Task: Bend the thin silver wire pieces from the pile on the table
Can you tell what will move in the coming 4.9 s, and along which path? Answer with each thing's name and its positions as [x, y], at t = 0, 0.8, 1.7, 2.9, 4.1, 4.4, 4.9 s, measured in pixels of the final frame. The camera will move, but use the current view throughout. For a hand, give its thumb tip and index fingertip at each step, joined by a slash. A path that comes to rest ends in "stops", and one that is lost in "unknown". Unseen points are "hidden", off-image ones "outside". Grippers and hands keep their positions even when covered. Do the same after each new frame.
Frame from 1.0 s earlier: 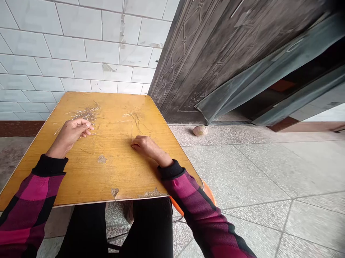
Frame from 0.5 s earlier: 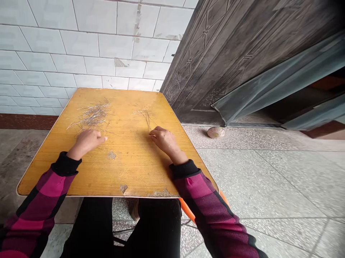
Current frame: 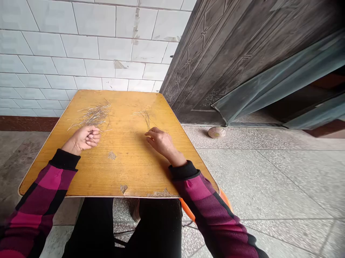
thin silver wire piece: [102, 130] [128, 143] [120, 161] [125, 149] [120, 145] [117, 151] [125, 164]
left hand: [101, 133]/[91, 135] [126, 146]/[120, 152] [130, 150]/[124, 159] [126, 143]/[116, 148] [111, 128]/[105, 133] [107, 126]/[99, 130] [121, 137]/[112, 141]
right hand: [148, 137]/[145, 136] [137, 137]/[133, 138] [126, 156]/[123, 158] [126, 157]/[126, 156] [127, 156]/[127, 162] [129, 172]/[129, 179] [123, 158]/[120, 154]

